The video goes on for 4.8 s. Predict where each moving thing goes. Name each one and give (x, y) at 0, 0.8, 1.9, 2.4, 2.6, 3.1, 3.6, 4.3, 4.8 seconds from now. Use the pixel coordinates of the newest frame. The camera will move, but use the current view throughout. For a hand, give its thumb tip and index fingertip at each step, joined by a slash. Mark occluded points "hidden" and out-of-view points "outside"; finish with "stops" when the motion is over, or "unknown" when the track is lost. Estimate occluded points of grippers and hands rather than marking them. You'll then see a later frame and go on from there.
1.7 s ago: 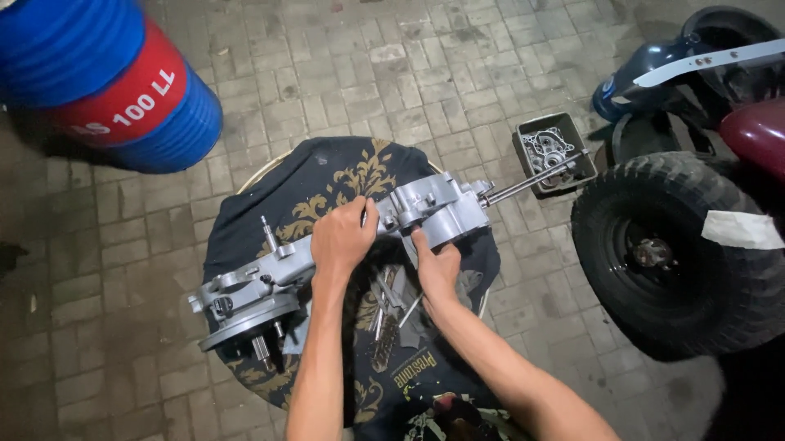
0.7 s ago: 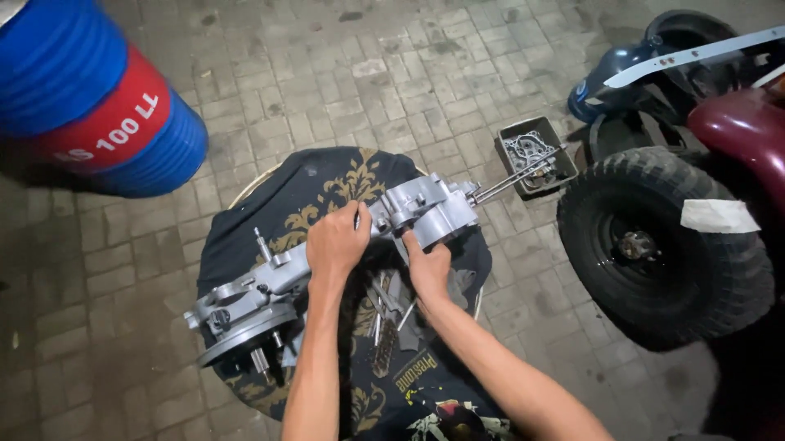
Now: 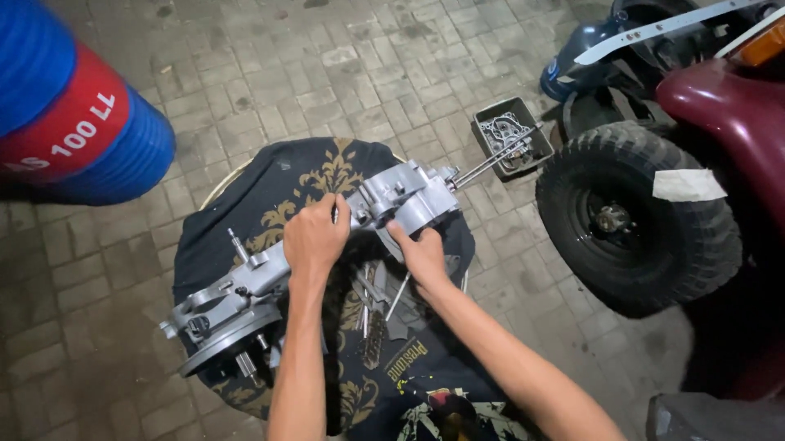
small grey piece of sandpaper: (390, 241) (411, 248) (426, 222) (410, 215) (412, 219) (428, 228) (399, 270) (348, 275) (480, 207)
right hand: (394, 226)/(414, 235) (391, 242)/(403, 244) (436, 231)/(423, 219) (410, 238)/(409, 225) (405, 233)/(420, 204) (409, 229)/(435, 228) (398, 258)/(390, 261) (347, 261)/(343, 282) (484, 200)/(486, 190)

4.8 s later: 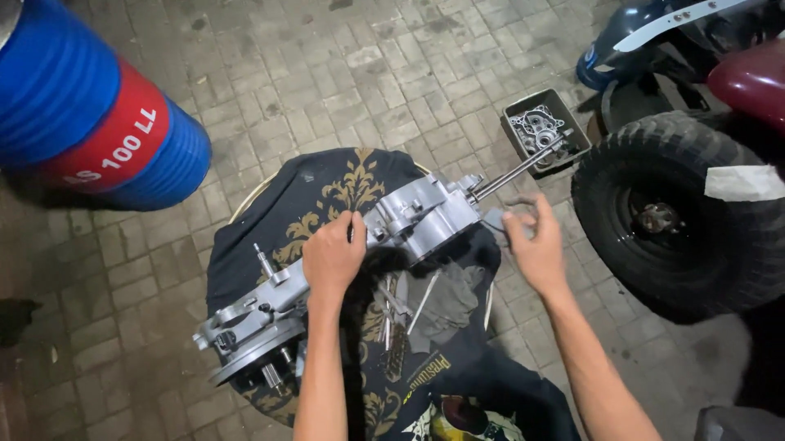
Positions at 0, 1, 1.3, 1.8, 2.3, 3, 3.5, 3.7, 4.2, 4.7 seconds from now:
small grey piece of sandpaper: (503, 220) (456, 233) (459, 238) (471, 206) (456, 200) (438, 188) stops
right hand: (507, 214)/(510, 201) (450, 240)/(449, 224) (450, 245)/(446, 230) (463, 217)/(465, 192) (444, 219)/(430, 199) (434, 208)/(416, 194) (435, 210)/(414, 189) (432, 209)/(413, 187) (428, 214)/(417, 193) (436, 214)/(415, 190)

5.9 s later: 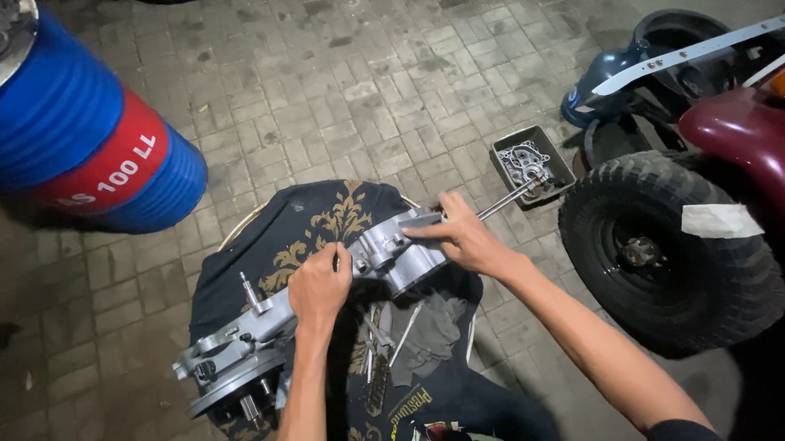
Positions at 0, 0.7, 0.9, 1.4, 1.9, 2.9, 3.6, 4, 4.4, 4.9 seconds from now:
small grey piece of sandpaper: (422, 220) (408, 206) (420, 218) (421, 220) (420, 219) (420, 214) (408, 206) (412, 217) stops
right hand: (433, 236)/(403, 233) (421, 219)/(395, 218) (431, 229)/(404, 235) (432, 234)/(405, 238) (436, 232)/(408, 238) (411, 224)/(404, 223) (389, 215)/(396, 207) (398, 230)/(394, 218) stops

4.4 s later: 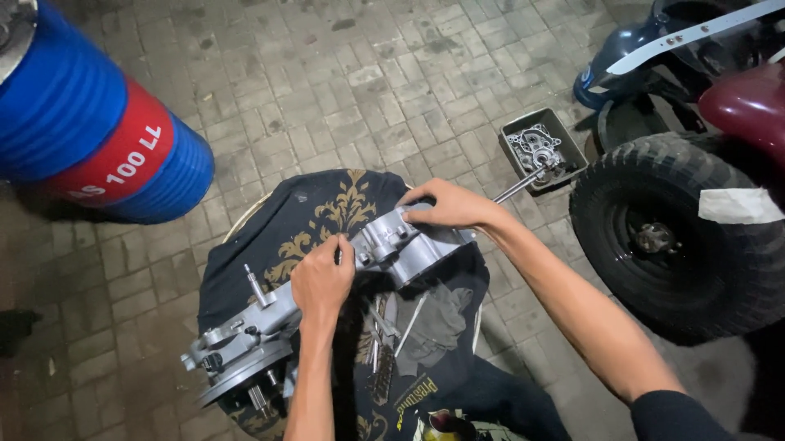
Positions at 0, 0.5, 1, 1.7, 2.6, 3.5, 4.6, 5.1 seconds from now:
small grey piece of sandpaper: (416, 208) (416, 209) (417, 207) (419, 193) (413, 194) (408, 187) (419, 198) (420, 201)
right hand: (401, 217)/(398, 209) (400, 219)/(399, 210) (400, 220)/(397, 206) (413, 196)/(418, 202) (401, 217)/(398, 189) (398, 207)/(395, 195) (401, 218)/(408, 207) (407, 225)/(410, 213)

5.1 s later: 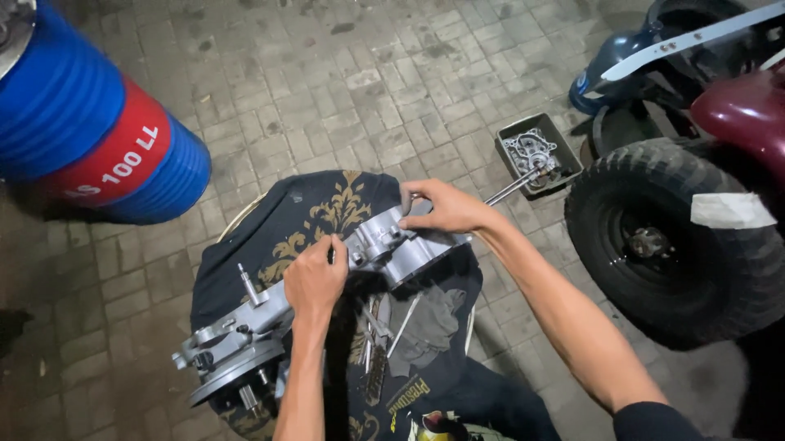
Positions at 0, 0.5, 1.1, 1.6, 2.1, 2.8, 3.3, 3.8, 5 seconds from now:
small grey piece of sandpaper: (412, 202) (411, 197) (408, 190) (412, 198) (409, 196) (461, 221) (444, 219) (413, 200) (420, 212)
left hand: (333, 242)/(335, 263) (334, 242)/(335, 262) (332, 241)/(333, 263) (332, 240)/(336, 259) (334, 242)/(335, 254) (334, 241)/(335, 245) (333, 241)/(331, 246) (331, 241)/(330, 258) (335, 243)/(333, 250)
right hand: (400, 225)/(403, 214) (395, 216)/(397, 203) (390, 204)/(398, 196) (395, 219)/(398, 207) (390, 208)/(398, 199) (446, 222)/(445, 217) (432, 225)/(427, 212) (396, 210)/(403, 202) (406, 233)/(401, 204)

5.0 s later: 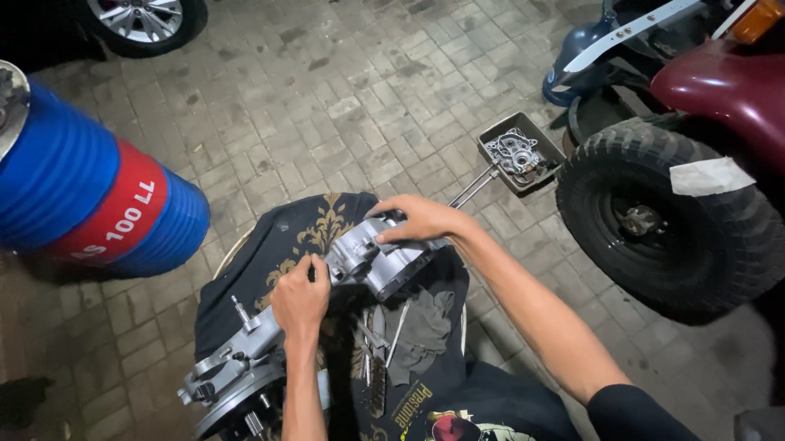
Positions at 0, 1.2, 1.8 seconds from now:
small grey piece of sandpaper: (388, 220) (417, 226) (386, 218)
right hand: (375, 241)/(370, 216) (405, 228)/(404, 222) (382, 234)/(370, 223)

